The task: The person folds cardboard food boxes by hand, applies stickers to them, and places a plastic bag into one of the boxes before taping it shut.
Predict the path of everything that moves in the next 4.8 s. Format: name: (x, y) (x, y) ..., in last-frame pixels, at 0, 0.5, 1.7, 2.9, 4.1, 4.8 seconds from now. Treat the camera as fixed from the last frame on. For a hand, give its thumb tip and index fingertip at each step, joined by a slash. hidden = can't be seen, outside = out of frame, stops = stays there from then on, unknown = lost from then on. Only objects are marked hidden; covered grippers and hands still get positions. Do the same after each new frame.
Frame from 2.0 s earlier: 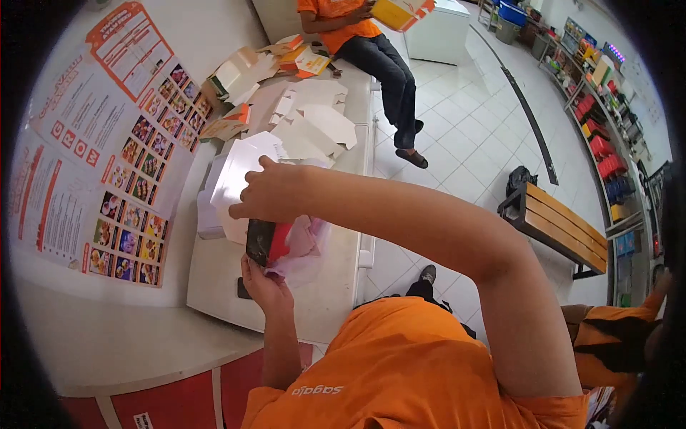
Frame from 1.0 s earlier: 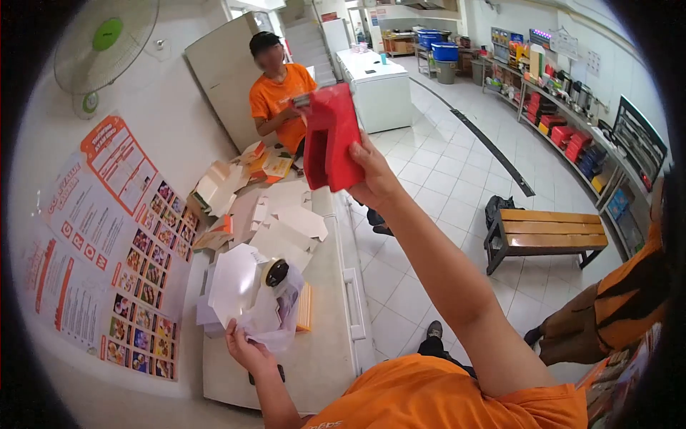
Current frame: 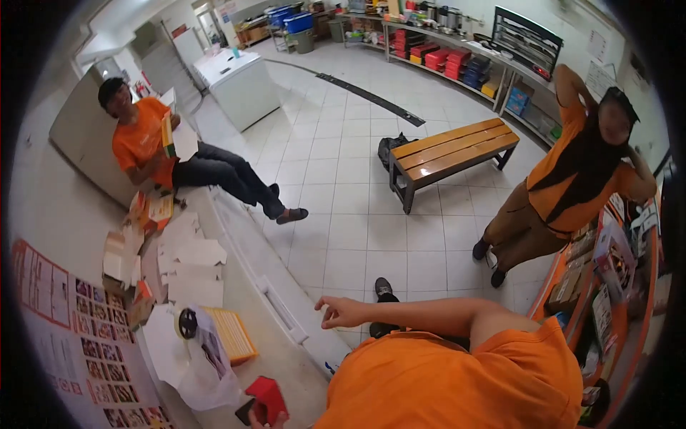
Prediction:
red tape dispenser: (266, 399) (209, 421) (215, 418) (215, 418) (228, 426) (428, 356)
tape roll with black core: (188, 323) (188, 323) hidden hidden (314, 299) (430, 346)
translucent plastic bag: (206, 370) (206, 370) (168, 367) (208, 356) (219, 346) (219, 346)
left hand: (284, 411)/(258, 404) (219, 421)/outside (223, 361)/(192, 387) (215, 359)/(196, 366) (244, 424)/outside (429, 357)/(416, 335)
right hand: (322, 325)/(316, 307) (240, 366)/(187, 337) (183, 340)/(176, 348) (192, 322)/(184, 318) (315, 282)/(310, 284) (447, 343)/(439, 330)

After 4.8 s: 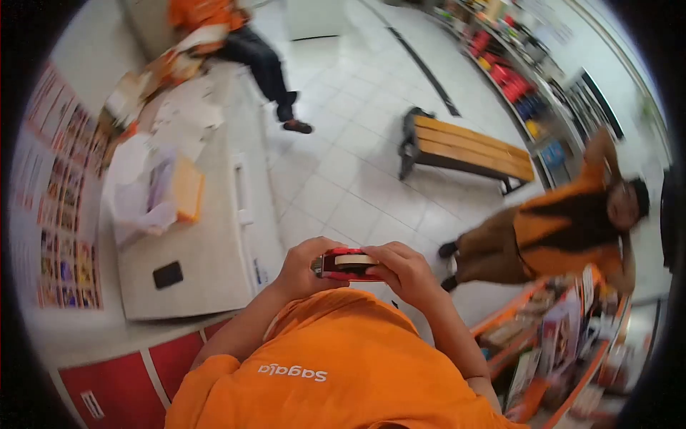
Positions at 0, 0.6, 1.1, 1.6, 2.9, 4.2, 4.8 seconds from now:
red tape dispenser: (345, 268) (460, 371) (452, 390) (450, 397) hidden (443, 415) (443, 415)
tape roll with black core: (353, 262) (486, 380) (481, 404) (469, 410) hidden (488, 419) hidden
translucent plastic bag: (171, 191) hidden hidden hidden (153, 165) (455, 308) hidden
left hand: (347, 279)/(345, 248) (449, 373)/(467, 356) (443, 392)/(464, 379) (442, 400)/(472, 382) (131, 180)/(126, 166) (469, 272)/(491, 250) (444, 299)/(451, 292)
right hand: (370, 270)/(368, 249) (471, 381)/(483, 370) (464, 400)/(474, 393) (443, 406)/(466, 401) (381, 237)/(385, 219) (483, 330)/(478, 331) (520, 401)/(527, 403)

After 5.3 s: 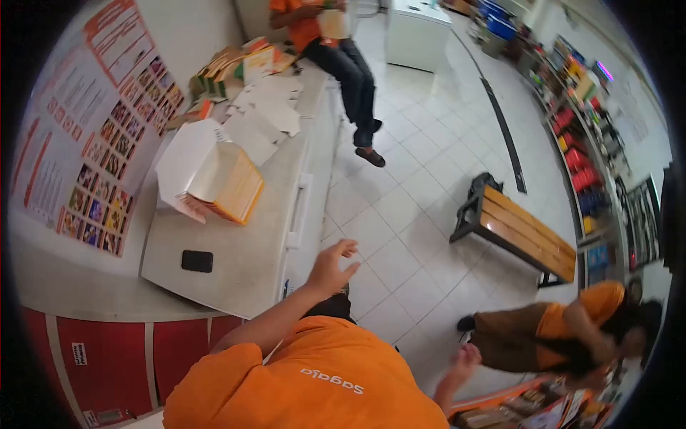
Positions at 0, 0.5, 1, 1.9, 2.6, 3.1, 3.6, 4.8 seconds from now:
yellow cardboard food box: (257, 129) (256, 119) (323, 90) (354, 130) (337, 217) (387, 228) (435, 224) (401, 268)
left hand: (358, 261)/(356, 242) (275, 145)/(270, 143) (317, 119)/(317, 129) (363, 197)/(369, 197) (364, 248)/(373, 216) (369, 233)/(372, 207) (368, 209)/(379, 203) (353, 253)/(368, 248)
right hand: (459, 353)/(468, 346) (415, 266)/(421, 258) (365, 237)/(379, 215) (363, 213)/(376, 184) (366, 262)/(375, 246) (372, 268)/(398, 242) (437, 256)/(449, 250) (395, 255)/(405, 248)

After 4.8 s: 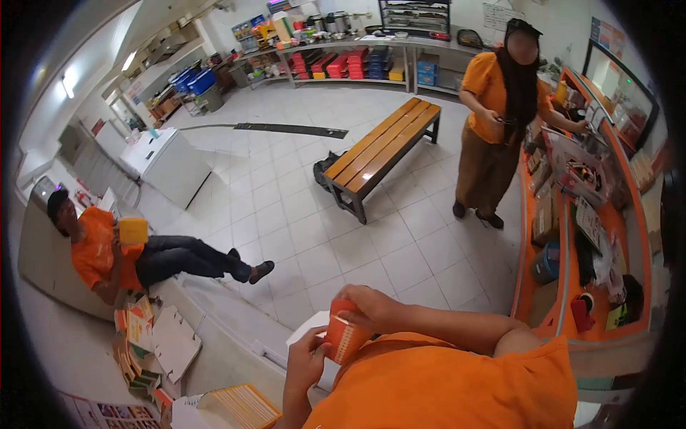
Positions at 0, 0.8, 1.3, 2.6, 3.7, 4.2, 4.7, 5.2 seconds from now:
yellow cardboard food box: (338, 335) (326, 288) (314, 327) (185, 423) outside outside outside (232, 428)
stack of nested food boxes: (227, 411) (227, 411) (227, 411) (240, 428) (234, 419) (234, 422) (234, 424) (243, 425)
left hand: (330, 343)/(330, 329) (345, 324)/(307, 309) (344, 346)/(306, 326) outside outside outside outside (267, 406)/(269, 427)
right hand: (339, 314)/(337, 301) (329, 306)/(321, 293) (333, 311)/(329, 304) (196, 412)/(187, 405) (203, 404)/(194, 401) (203, 402)/(197, 402) (201, 406)/(200, 397) (193, 363)/(180, 358)

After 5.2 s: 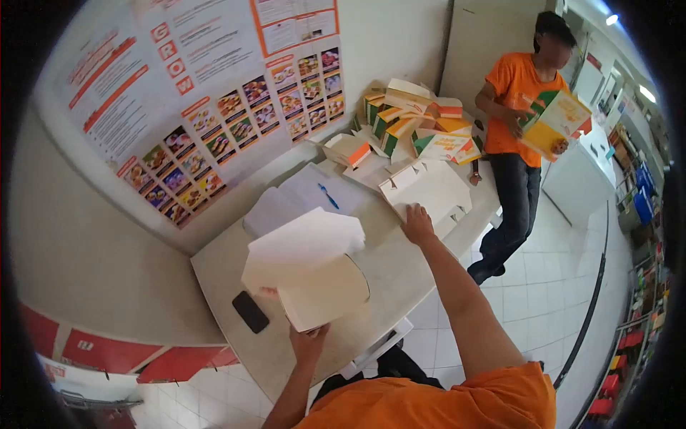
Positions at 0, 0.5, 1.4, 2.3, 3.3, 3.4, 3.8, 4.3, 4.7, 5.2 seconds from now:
yellow cardboard food box: (311, 273) (313, 257) stops
yellow cardboard food box: (429, 193) (434, 209) (478, 221) outside outside outside outside hidden hidden hidden
stack of nested food boxes: (314, 287) (324, 274) stops
left hand: (333, 324)/(305, 305) (337, 330)/(316, 324) (412, 323)/(400, 309) outside outside outside outside outside outside outside
right hand: (402, 224)/(410, 204) (424, 227)/(419, 217) (475, 250)/(471, 250) outside outside outside outside outside outside outside

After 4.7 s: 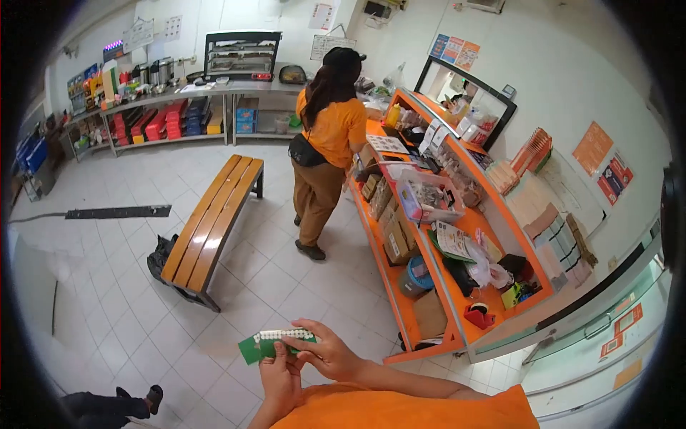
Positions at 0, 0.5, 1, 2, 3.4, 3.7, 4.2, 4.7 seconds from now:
yellow cardboard food box: (277, 344) (369, 360) (426, 368) (463, 331) outside outside outside hidden
left hand: (276, 339)/(288, 338) (351, 357)/(350, 353) (430, 361)/(429, 338) (461, 353)/(459, 328) outside outside unknown
right hand: (298, 358)/(283, 339) (381, 350)/(373, 330) (430, 358)/(427, 350) (505, 349)/(492, 343) outside outside unknown

